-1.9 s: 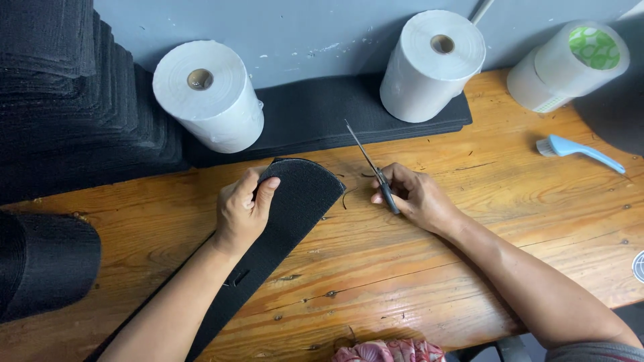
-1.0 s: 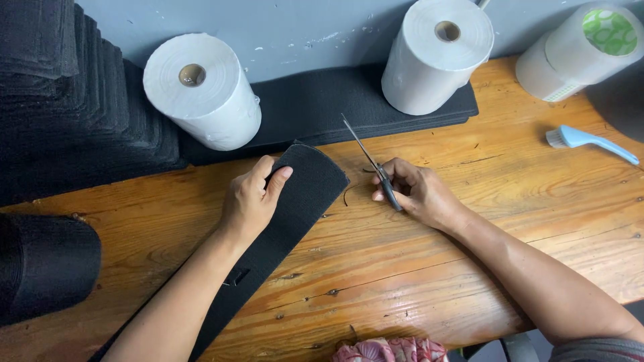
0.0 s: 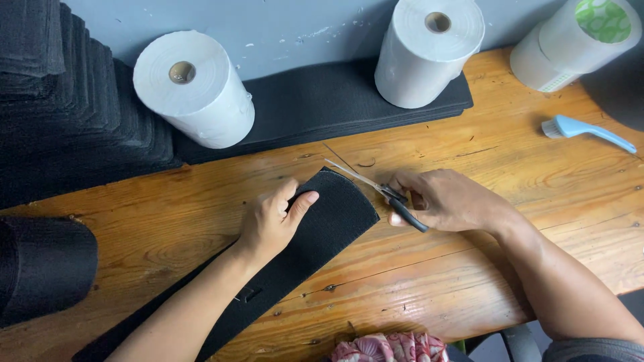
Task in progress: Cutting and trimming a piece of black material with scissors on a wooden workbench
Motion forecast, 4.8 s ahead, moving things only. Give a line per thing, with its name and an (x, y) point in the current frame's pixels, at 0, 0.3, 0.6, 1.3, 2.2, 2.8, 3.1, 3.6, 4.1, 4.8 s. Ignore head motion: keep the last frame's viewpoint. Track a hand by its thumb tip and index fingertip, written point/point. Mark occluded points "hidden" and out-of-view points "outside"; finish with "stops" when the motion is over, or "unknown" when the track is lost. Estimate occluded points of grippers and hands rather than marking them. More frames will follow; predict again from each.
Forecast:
black-handled scissors: (380, 189) (380, 193) (372, 194) (365, 192) (364, 192) (369, 174) (358, 178) (364, 175) (375, 179) (373, 181)
right hand: (384, 220)/(401, 203) (386, 225)/(405, 207) (381, 228)/(401, 207) (377, 229)/(393, 201) (373, 230)/(393, 206) (374, 204)/(383, 197) (365, 211)/(370, 207) (377, 206)/(384, 202) (383, 212)/(399, 193) (384, 214)/(396, 193)

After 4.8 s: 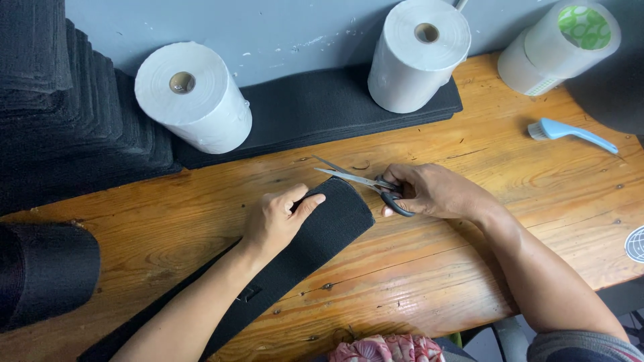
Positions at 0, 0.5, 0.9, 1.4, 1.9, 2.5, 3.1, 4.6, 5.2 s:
right hand: (379, 214)/(391, 193) (383, 211)/(388, 190) (382, 211)/(387, 188) (384, 211)/(388, 189) (385, 210)/(391, 190) (387, 207)/(395, 189) (386, 211)/(392, 192) (384, 208)/(392, 188) (392, 204)/(399, 188)

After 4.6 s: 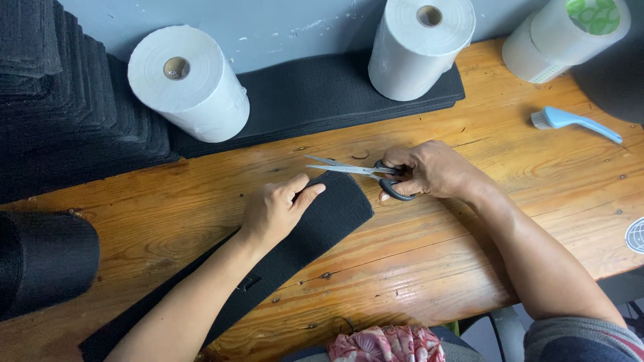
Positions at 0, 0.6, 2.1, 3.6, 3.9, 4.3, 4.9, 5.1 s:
left hand: (320, 185)/(296, 203) (319, 186)/(297, 201) (320, 184)/(297, 201) (320, 187)/(296, 204) (319, 186)/(296, 203) (318, 185)/(297, 202) (299, 168)/(273, 190) (302, 170)/(274, 191)
right hand: (384, 198)/(392, 177) (392, 193)/(399, 178) (382, 200)/(391, 181) (379, 195)/(390, 181) (387, 196)/(397, 178) (387, 199)/(395, 183) (379, 202)/(395, 192) (377, 201)/(395, 197)

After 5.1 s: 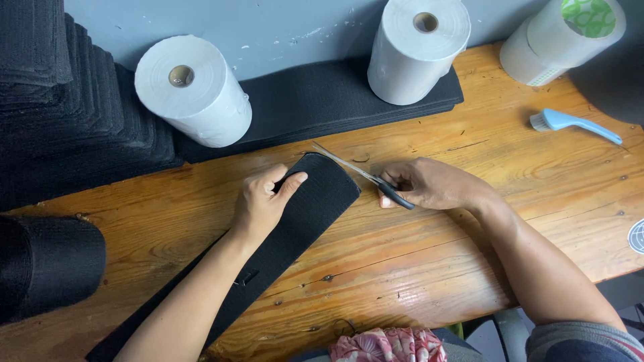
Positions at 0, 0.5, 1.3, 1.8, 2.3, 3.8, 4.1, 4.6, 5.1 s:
black-handled scissors: (367, 176) (359, 178) (354, 181) (352, 182) (350, 180) (349, 182) (362, 179) (351, 183) (348, 181)
left hand: (302, 173)/(275, 194) (301, 175)/(273, 196) (296, 180)/(274, 201) (292, 183)/(283, 195) (294, 183)/(277, 200) (295, 187)/(288, 194) stops
right hand: (377, 204)/(394, 199) (367, 208)/(387, 194) (367, 214)/(383, 195) (365, 215)/(381, 196) (364, 211)/(381, 193) (362, 213)/(377, 188) (369, 211)/(383, 189) (365, 217)/(375, 193) (361, 217)/(374, 192)

